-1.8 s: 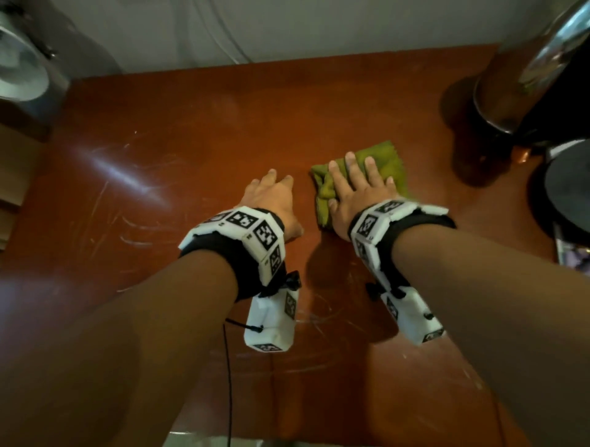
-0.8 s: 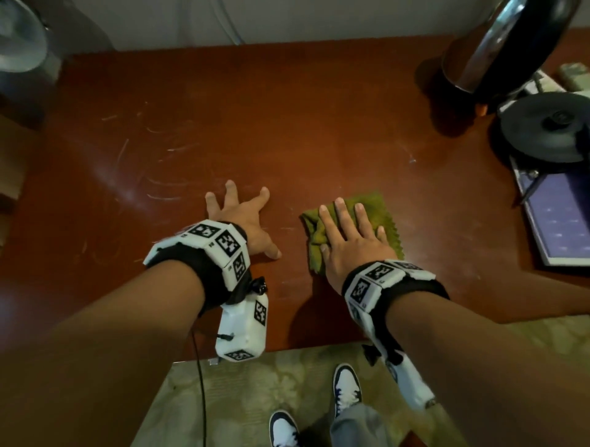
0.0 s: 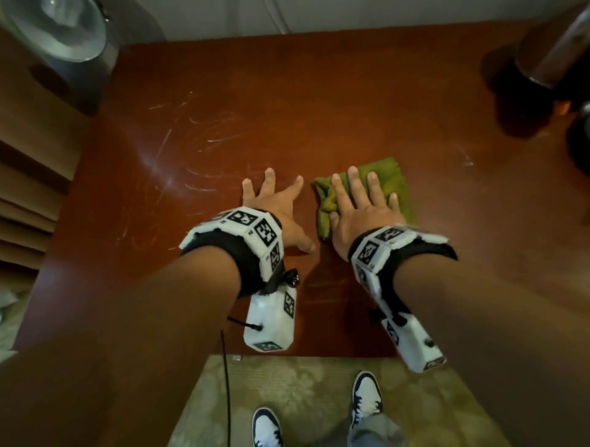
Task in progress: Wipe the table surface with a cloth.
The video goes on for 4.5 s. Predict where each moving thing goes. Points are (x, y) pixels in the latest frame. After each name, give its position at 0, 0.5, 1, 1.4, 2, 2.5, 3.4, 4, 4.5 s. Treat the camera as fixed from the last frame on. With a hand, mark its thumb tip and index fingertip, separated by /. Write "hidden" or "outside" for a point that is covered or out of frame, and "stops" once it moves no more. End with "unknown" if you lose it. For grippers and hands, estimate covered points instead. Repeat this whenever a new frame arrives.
green cloth: (364, 196) (330, 288) (302, 187) (292, 156) (262, 273) (243, 192) (216, 144) (211, 164) (200, 111)
left hand: (314, 246)/(298, 176) (248, 256)/(238, 194) (250, 240)/(249, 167) (251, 238)/(249, 166) (202, 242)/(198, 194) (202, 209)/(179, 152) (174, 186)/(151, 142) (162, 195)/(152, 139) (166, 184)/(159, 126)
right hand: (332, 212)/(336, 175) (294, 293)/(305, 250) (270, 197)/(280, 165) (261, 169)/(269, 140) (228, 284)/(236, 240) (214, 206)/(219, 170) (189, 160)/(191, 130) (187, 180)/(188, 147) (177, 129)/(180, 101)

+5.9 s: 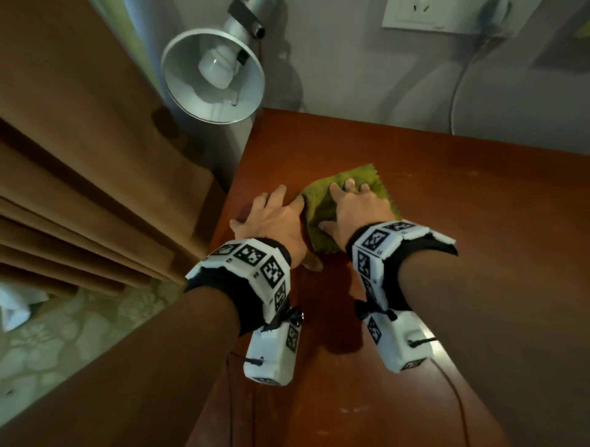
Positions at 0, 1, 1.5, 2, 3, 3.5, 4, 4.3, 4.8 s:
green cloth: (348, 205) (388, 206) (363, 221) (279, 363) (289, 324) (294, 300) (289, 348) (301, 313) (262, 422)
left hand: (323, 271)/(303, 195) (326, 266)/(309, 195) (316, 265)/(296, 196) (266, 332)/(250, 282) (324, 355)/(333, 316) (311, 320)/(322, 270) (291, 370)/(302, 330) (310, 334)/(310, 288) outside/(276, 396)
right hand: (321, 223)/(333, 187) (364, 221)/(378, 181) (335, 239)/(340, 198) (304, 351)/(307, 301) (362, 445)/(380, 328) (363, 446)/(377, 320) (364, 446)/(375, 316) (366, 422)/(374, 313) (353, 438)/(377, 315)

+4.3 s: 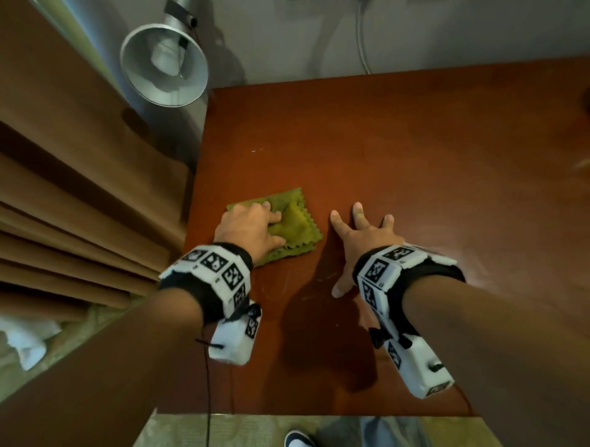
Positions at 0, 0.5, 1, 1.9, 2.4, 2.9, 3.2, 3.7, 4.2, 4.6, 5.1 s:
green cloth: (277, 226) (263, 305) (283, 230) (339, 244) (324, 262) (280, 217) (255, 192) (255, 132) (281, 145) (324, 110) (346, 110)
left hand: (286, 237)/(280, 208) (269, 318)/(270, 288) (284, 238)/(284, 222) (345, 256)/(345, 236) (324, 266)/(328, 250) (282, 221)/(285, 212) (255, 198)/(259, 189) (249, 133)/(264, 125) (270, 147)/(288, 139) (315, 107)/(333, 101) (346, 115)/(353, 112)
right hand: (341, 287)/(333, 214) (333, 297)/(335, 214) (334, 303)/(337, 218) (369, 324)/(373, 225) (367, 320)/(374, 223) (324, 263)/(341, 190) (303, 207)/(312, 146) (295, 195)/(306, 140) (312, 179)/(334, 123) (348, 156)/(383, 109) (349, 155)/(384, 106)

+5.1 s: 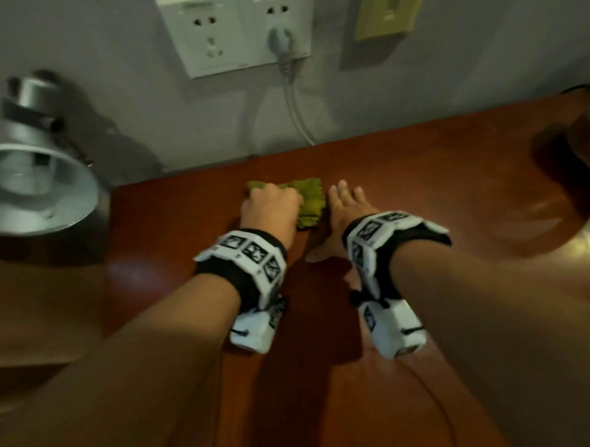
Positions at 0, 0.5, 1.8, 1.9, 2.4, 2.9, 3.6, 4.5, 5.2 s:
green cloth: (290, 202) (372, 309) outside (579, 427) (588, 279) outside (570, 265) (533, 324) (564, 388)
left hand: (292, 211)/(298, 200) (372, 321)/(375, 302) outside/(577, 435) (583, 418)/(578, 395) outside/(581, 254) outside (580, 262)/(562, 250) (553, 336)/(532, 315) outside/(570, 377)
right hand: (305, 258)/(333, 185) (472, 348)/(461, 265) outside outside outside outside outside outside outside

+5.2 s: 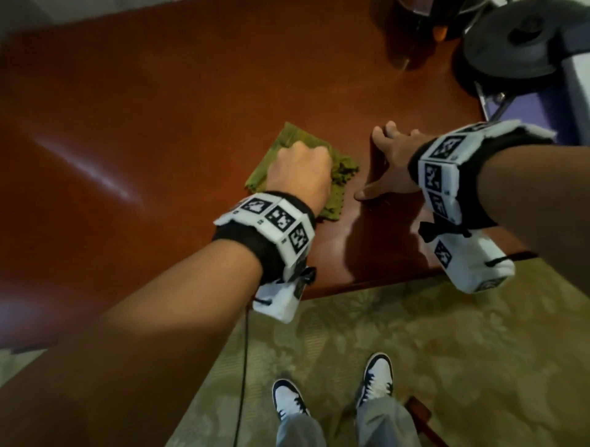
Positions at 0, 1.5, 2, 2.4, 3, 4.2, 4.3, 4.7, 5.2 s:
green cloth: (302, 171) (377, 220) (212, 234) (103, 265) (67, 242) (51, 141) (53, 116) (64, 91) (40, 91)
left hand: (318, 172)/(316, 169) (398, 221)/(399, 205) (222, 229)/(218, 218) (100, 270)/(103, 255) (48, 247)/(59, 236) (54, 124)/(46, 121) (58, 98)/(50, 95) (66, 83)/(62, 80) (38, 73)/(39, 69)
right hand: (354, 194)/(377, 126) (428, 188)/(404, 121) (236, 195)/(244, 138) (165, 257)/(173, 182) (169, 270)/(171, 190) (105, 206)/(104, 132) (100, 202)/(104, 131) (67, 115)/(99, 68) (61, 116)/(84, 65)

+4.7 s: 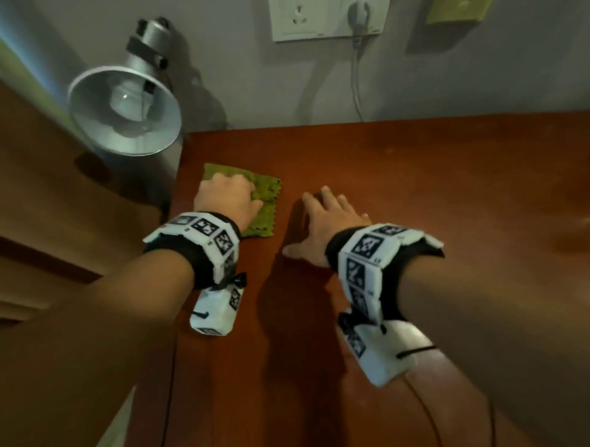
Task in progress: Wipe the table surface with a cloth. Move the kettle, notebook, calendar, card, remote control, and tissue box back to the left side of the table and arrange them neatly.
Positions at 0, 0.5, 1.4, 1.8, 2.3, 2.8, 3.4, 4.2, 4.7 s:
green cloth: (242, 199) (215, 194) (251, 172) (256, 252) outside outside outside outside outside
left hand: (263, 202)/(250, 193) (237, 190)/(229, 179) (264, 173)/(263, 167) (266, 242)/(271, 232) outside outside unknown
right hand: (281, 251)/(304, 192) (257, 241)/(274, 180) (257, 242)/(271, 184) (302, 268)/(318, 246) outside outside outside outside outside

